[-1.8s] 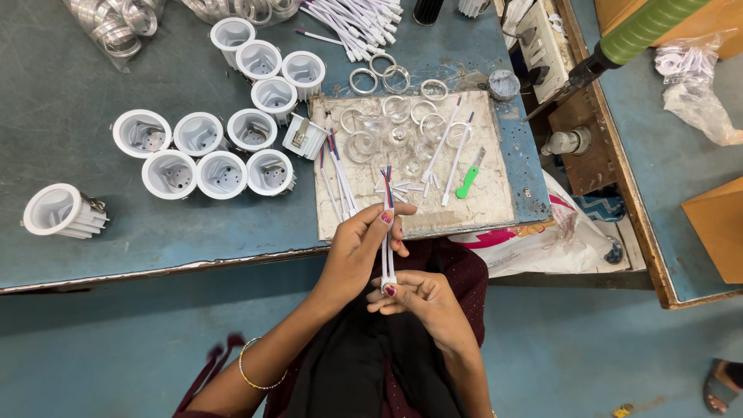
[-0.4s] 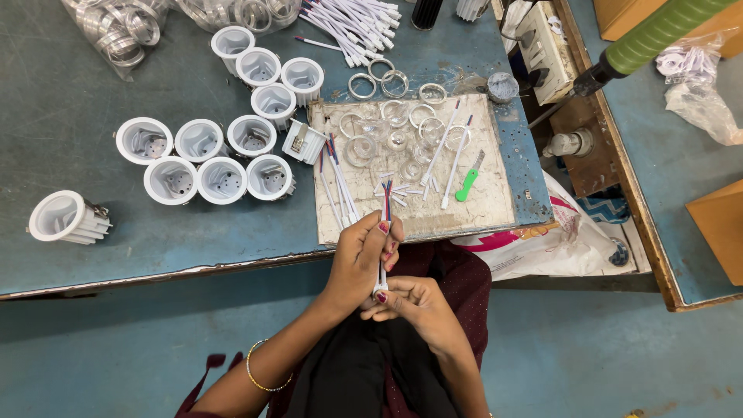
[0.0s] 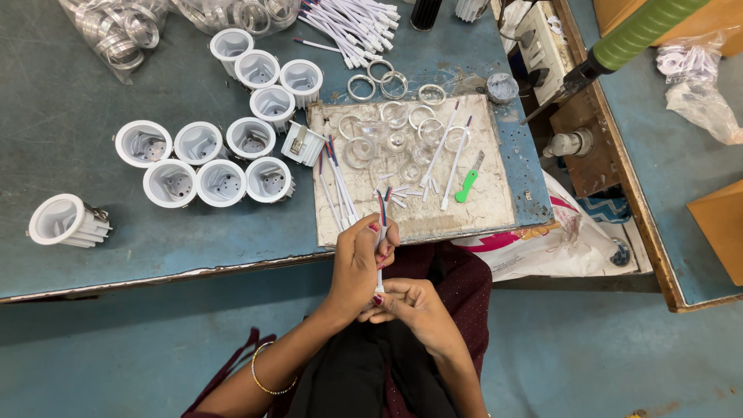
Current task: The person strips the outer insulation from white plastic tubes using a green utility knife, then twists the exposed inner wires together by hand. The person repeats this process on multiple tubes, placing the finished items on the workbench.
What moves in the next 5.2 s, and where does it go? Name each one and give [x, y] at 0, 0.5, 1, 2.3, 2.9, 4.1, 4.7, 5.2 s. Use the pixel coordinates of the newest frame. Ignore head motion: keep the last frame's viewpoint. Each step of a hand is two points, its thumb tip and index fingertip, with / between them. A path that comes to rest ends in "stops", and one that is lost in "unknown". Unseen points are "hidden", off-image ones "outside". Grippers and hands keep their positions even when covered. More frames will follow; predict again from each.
white cable with connector: [380, 246] [382, 240] [448, 155] [491, 196] [473, 199] [405, 212] stops
white cable with connector: [382, 246] [389, 240] [458, 153] [451, 156] stops
white cable with connector: hidden hidden hidden hidden [375, 81] [401, 212] stops
left hand: [375, 226]/[393, 246] [362, 211]/[400, 208] [351, 71]/[340, 65] [360, 48]/[355, 60] [371, 87]/[366, 101] [403, 238]/[416, 232] [399, 238]/[413, 233] [398, 232]/[411, 224]
right hand: [380, 294]/[365, 297] [390, 290]/[374, 289] [450, 187]/[438, 194] [481, 237]/[468, 227] [466, 243]/[451, 232] [408, 265]/[387, 259] [406, 272]/[386, 265] [402, 270]/[385, 266]

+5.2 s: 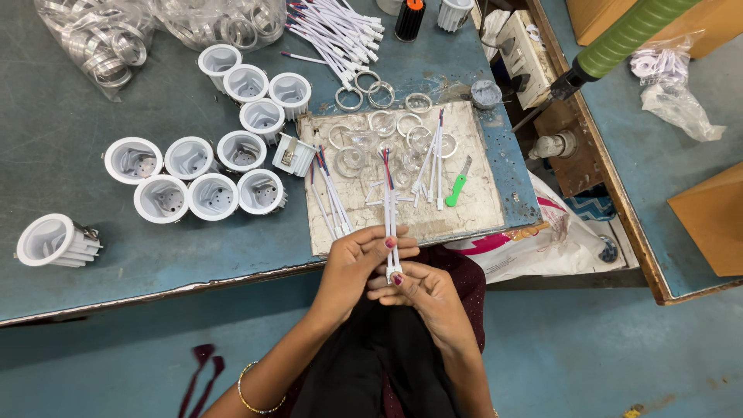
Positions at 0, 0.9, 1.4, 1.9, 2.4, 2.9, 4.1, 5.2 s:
white cable with connector: [392, 218] [374, 235] [373, 236] [367, 238] [377, 232] [436, 159] [448, 193] [378, 217]
white cable with connector: [388, 218] [370, 235] [368, 236] [363, 238] [373, 232] [431, 159] stops
white cable with connector: hidden hidden hidden hidden hidden hidden [403, 145] [369, 217]
left hand: [391, 238]/[404, 230] [366, 211]/[382, 205] [367, 215]/[384, 215] [355, 217]/[378, 222] [349, 209]/[386, 209] [344, 120]/[339, 100] [391, 178]/[387, 182] [382, 247]/[392, 229]
right hand: [397, 275]/[380, 272] [385, 283]/[368, 279] [382, 285]/[364, 282] [376, 284]/[359, 283] [383, 280]/[366, 278] [445, 190]/[434, 189] [450, 234]/[434, 216] [390, 276]/[378, 263]

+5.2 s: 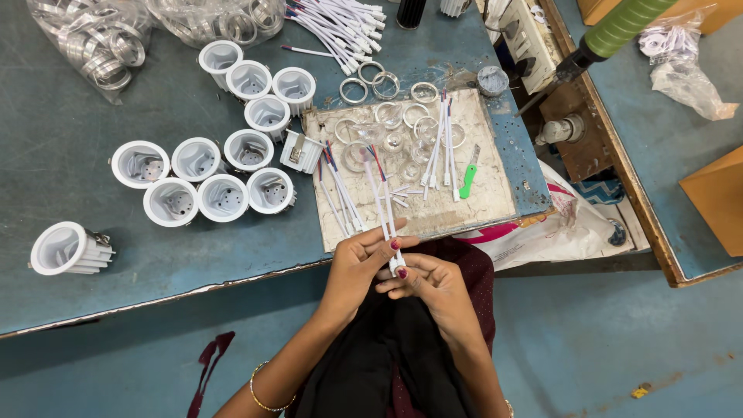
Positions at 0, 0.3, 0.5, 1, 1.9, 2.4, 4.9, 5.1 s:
green utility knife: [469, 176] [469, 176] [469, 176] [469, 176] [469, 176] [469, 176] [475, 168] [485, 167]
white cable with connector: [389, 211] [387, 211] [387, 212] [386, 213] [371, 226] [373, 232] [386, 154] [386, 154]
white cable with connector: [380, 211] [382, 212] [382, 213] [381, 213] [368, 228] [369, 234] hidden hidden
left hand: [395, 242]/[403, 223] [394, 242]/[408, 230] [392, 243]/[406, 234] [390, 241]/[406, 235] [363, 211]/[382, 202] [363, 215]/[383, 219] outside outside
right hand: [404, 270]/[390, 258] [402, 271]/[387, 263] [399, 273]/[385, 264] [398, 271]/[383, 268] [388, 279]/[375, 274] [388, 281]/[374, 277] [471, 165]/[485, 172] [480, 165]/[489, 170]

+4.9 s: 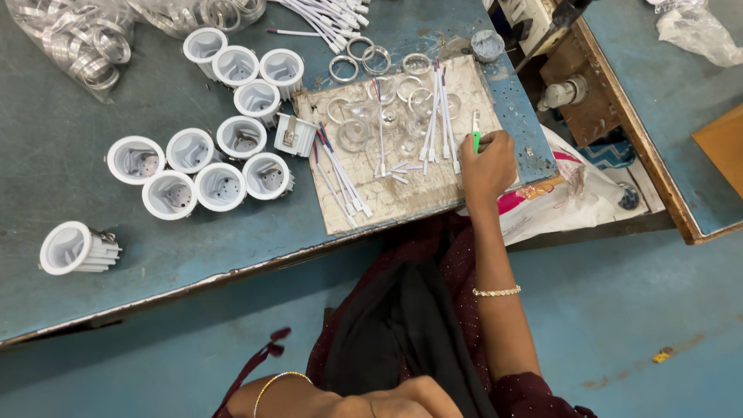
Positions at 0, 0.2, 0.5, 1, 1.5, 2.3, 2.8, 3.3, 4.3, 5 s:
green utility knife: [475, 138] [485, 138] [516, 198] [535, 317] [526, 308] [523, 310] [519, 309] [518, 308] [510, 297] [511, 306]
white cable with connector: hidden hidden [417, 248] [496, 290] [504, 292] [506, 297] [502, 300] [502, 300] [486, 290] [498, 291]
left hand: outside outside [415, 258]/[430, 278] [496, 300]/[503, 317] [504, 301]/[506, 322] [509, 304]/[505, 325] [507, 305]/[499, 325] [504, 311]/[487, 319] [496, 300]/[484, 292] [499, 306]/[495, 292]
right hand: [471, 137]/[485, 142] [481, 135]/[490, 140] [515, 180]/[512, 173] [526, 306]/[528, 299] [519, 306]/[527, 301] [518, 311]/[526, 306] [513, 309]/[521, 306] [513, 311]/[518, 307] [505, 296]/[512, 295] [504, 300]/[510, 297]

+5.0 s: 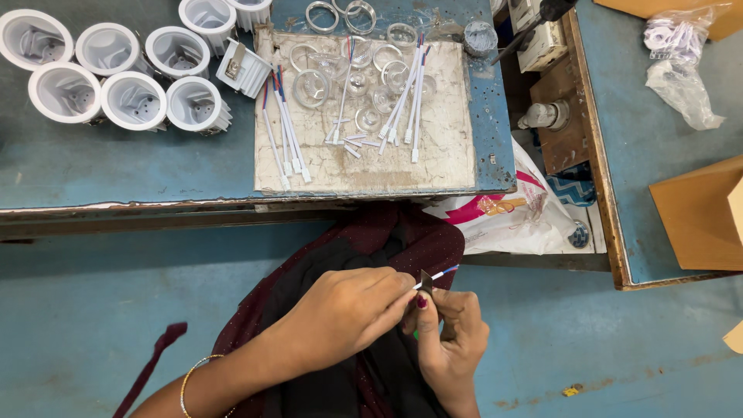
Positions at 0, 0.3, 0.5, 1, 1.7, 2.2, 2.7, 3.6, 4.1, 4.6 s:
green utility knife: [421, 307] [421, 312] [418, 310] [407, 293] [385, 258] [433, 135] stops
white cable with connector: [412, 288] [411, 290] [408, 289] [394, 274] [308, 179] [305, 175] [298, 198] [291, 191] [299, 204] [317, 218]
left hand: [408, 304]/[408, 289] [410, 297]/[412, 303] [408, 296]/[412, 305] [390, 284]/[392, 288] [305, 189]/[315, 206] [299, 181]/[319, 194] [287, 207]/[303, 204] [281, 198]/[291, 184] [288, 211]/[301, 208] [311, 221]/[317, 219]
right hand: [422, 301]/[430, 300] [428, 299]/[430, 301] [427, 298]/[429, 302] [412, 280]/[409, 286] [397, 227]/[393, 228] [397, 160]/[404, 142] [288, 198]/[297, 171] [313, 200]/[317, 188] [314, 195]/[320, 176] [309, 219]/[318, 190]

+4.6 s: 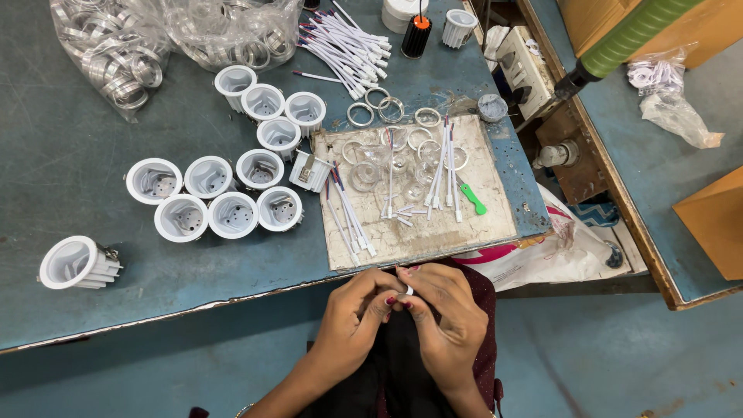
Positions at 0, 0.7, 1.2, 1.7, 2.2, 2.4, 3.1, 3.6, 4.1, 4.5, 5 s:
white cable with connector: [403, 293] [393, 287] [391, 280] [393, 293] [394, 297] [393, 295] [391, 297] [391, 298] [390, 294] stops
left hand: [395, 295]/[398, 292] [397, 289]/[402, 279] [386, 287]/[391, 284] [388, 296]/[392, 292] [390, 300]/[393, 300] [387, 296]/[392, 300] [382, 298]/[387, 296] [388, 303]/[392, 298] [384, 298]/[388, 297] [378, 296]/[382, 290] [380, 297]/[380, 293]
right hand: [400, 296]/[405, 270] [402, 287]/[407, 266] [397, 291]/[400, 273] [408, 298]/[401, 284] [399, 300]/[398, 293] [401, 300]/[399, 287] [405, 303]/[395, 290] [403, 305]/[397, 300] [401, 298]/[396, 283] [398, 300]/[390, 287] [395, 301]/[390, 294]

